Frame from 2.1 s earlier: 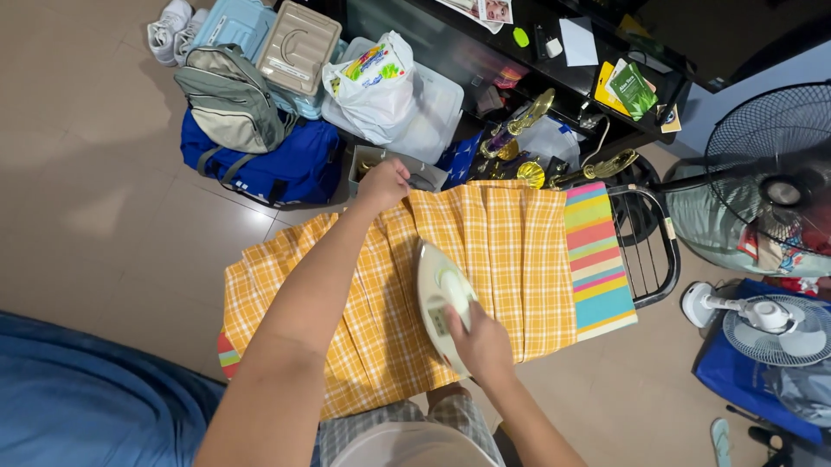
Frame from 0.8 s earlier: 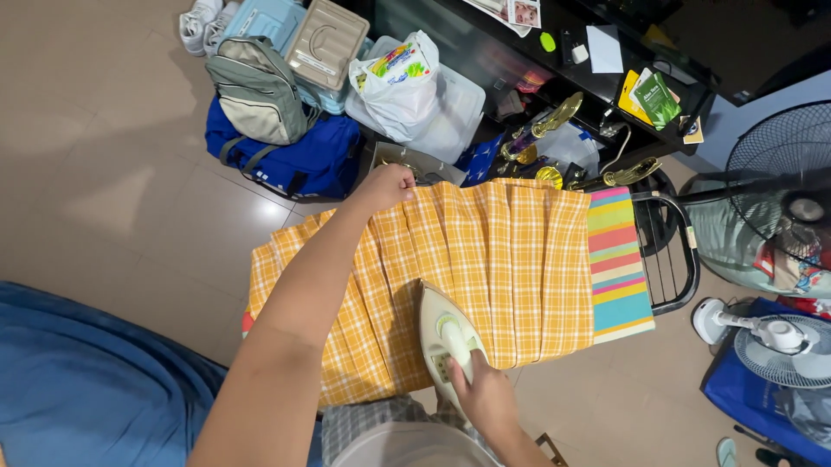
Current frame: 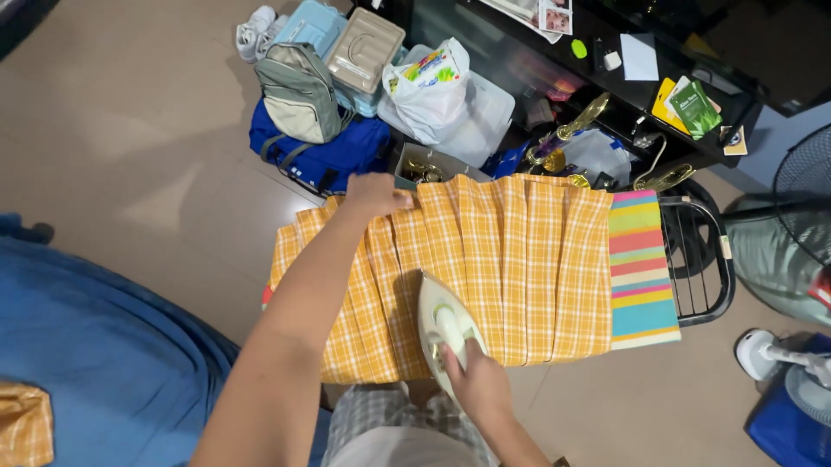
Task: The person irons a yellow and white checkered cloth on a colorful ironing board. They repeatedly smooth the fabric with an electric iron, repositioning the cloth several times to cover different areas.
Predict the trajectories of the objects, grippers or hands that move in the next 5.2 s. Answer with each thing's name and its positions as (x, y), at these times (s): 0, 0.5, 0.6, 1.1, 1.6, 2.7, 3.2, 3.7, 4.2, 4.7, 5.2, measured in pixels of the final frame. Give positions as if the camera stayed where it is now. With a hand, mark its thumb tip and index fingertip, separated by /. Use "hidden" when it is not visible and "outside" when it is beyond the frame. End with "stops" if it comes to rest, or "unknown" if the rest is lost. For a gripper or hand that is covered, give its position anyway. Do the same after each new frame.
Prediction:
white electric iron: (447, 330) (439, 330) (434, 322) (409, 263) (421, 308) (404, 259) (421, 329) (413, 290) (405, 305) (405, 311) (387, 264)
left hand: (409, 199)/(393, 186) (401, 204)/(395, 193) (401, 205)/(396, 193) (398, 203)/(400, 183) (394, 201)/(399, 180) (393, 196)/(397, 180) (392, 198)/(395, 182) (379, 218)/(375, 203) (376, 204)/(374, 199) (365, 204)/(367, 198) (367, 200)/(367, 196)
right hand: (443, 349)/(463, 353) (440, 349)/(455, 357) (436, 340)/(451, 350) (410, 269)/(428, 285) (423, 322)/(440, 333) (404, 268)/(423, 279) (424, 350)/(442, 357) (414, 301)/(433, 311) (406, 319)/(425, 325) (405, 327)/(426, 330) (386, 272)/(408, 284)

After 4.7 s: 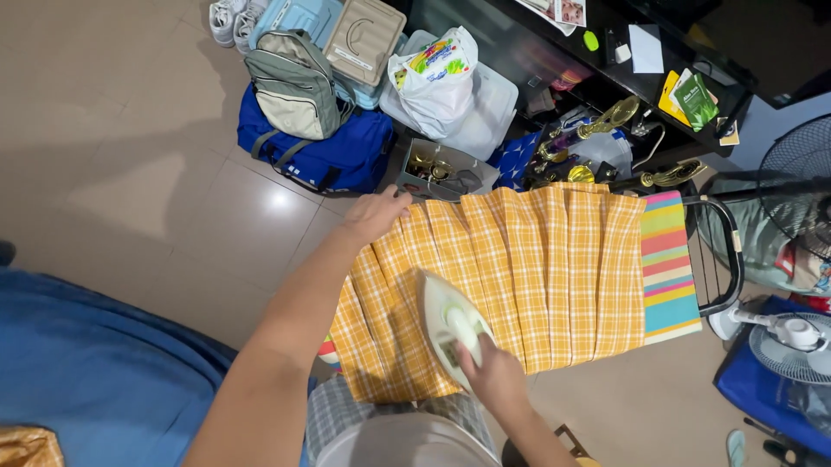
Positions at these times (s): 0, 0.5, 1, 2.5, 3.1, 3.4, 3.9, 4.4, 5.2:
white electric iron: (453, 326) (434, 280) (462, 364) (427, 351) (399, 318) (423, 356) (383, 311) (386, 342) (411, 399)
left hand: (400, 213)/(400, 207) (401, 209)/(400, 205) (413, 215)/(397, 214) (355, 249)/(351, 236) (350, 240)/(346, 239) (350, 239)/(346, 238) (349, 240)/(347, 239) (350, 240)/(346, 236) (343, 244)/(323, 234)
right hand: (457, 343)/(474, 343) (437, 290)/(456, 299) (467, 385)/(479, 383) (429, 373)/(445, 374) (398, 333)/(420, 335) (423, 376)/(440, 375) (379, 325)/(401, 323) (381, 364)/(404, 361) (410, 428)/(430, 424)

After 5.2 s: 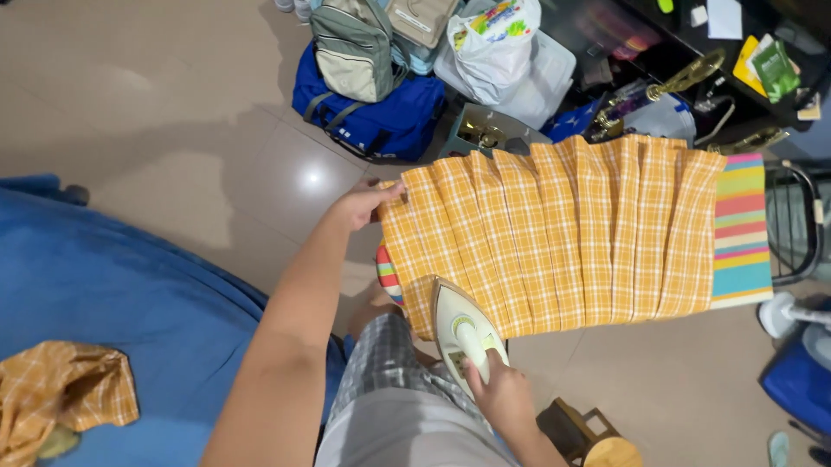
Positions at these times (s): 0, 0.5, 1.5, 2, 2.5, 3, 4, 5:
white electric iron: (465, 337) (419, 271) (412, 288) (408, 296) (389, 249) (417, 305) (460, 264) (454, 299)
yellow and white checkered pleated cloth: (551, 241) (545, 224) (530, 220) (528, 220) (529, 217) (529, 215) (531, 228) (540, 230)
left hand: (403, 187)/(379, 183) (404, 183)/(395, 179) (413, 174)/(401, 176) (411, 175)/(400, 175) (409, 173)/(398, 172) (409, 174)/(397, 174) (405, 172)/(391, 171) (415, 169)/(402, 167)
right hand: (465, 362)/(483, 363) (416, 284)/(432, 291) (405, 307)/(421, 318) (400, 318)/(420, 328) (379, 270)/(401, 282) (409, 328)/(426, 337) (466, 271)/(459, 286) (458, 310)/(449, 321)

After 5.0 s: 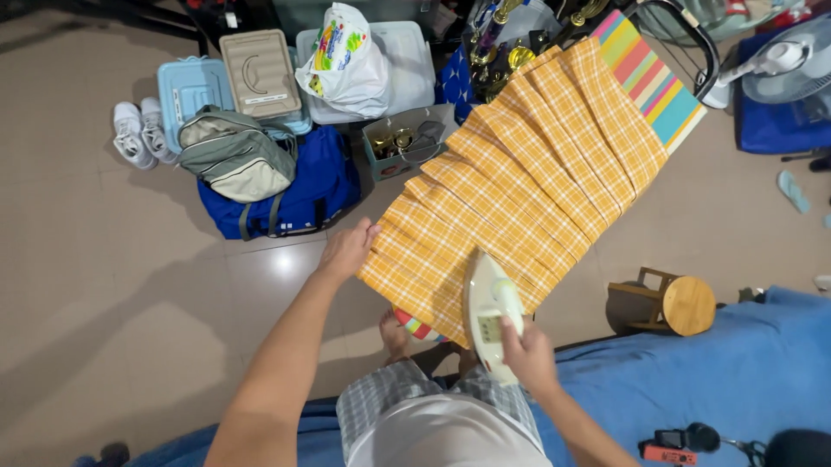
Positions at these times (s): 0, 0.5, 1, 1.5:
white electric iron: (493, 311) (435, 284) (477, 329) (424, 322)
right hand: (505, 320)/(503, 331) (438, 295)/(461, 299) (483, 345)/(493, 347) (430, 345)/(448, 335)

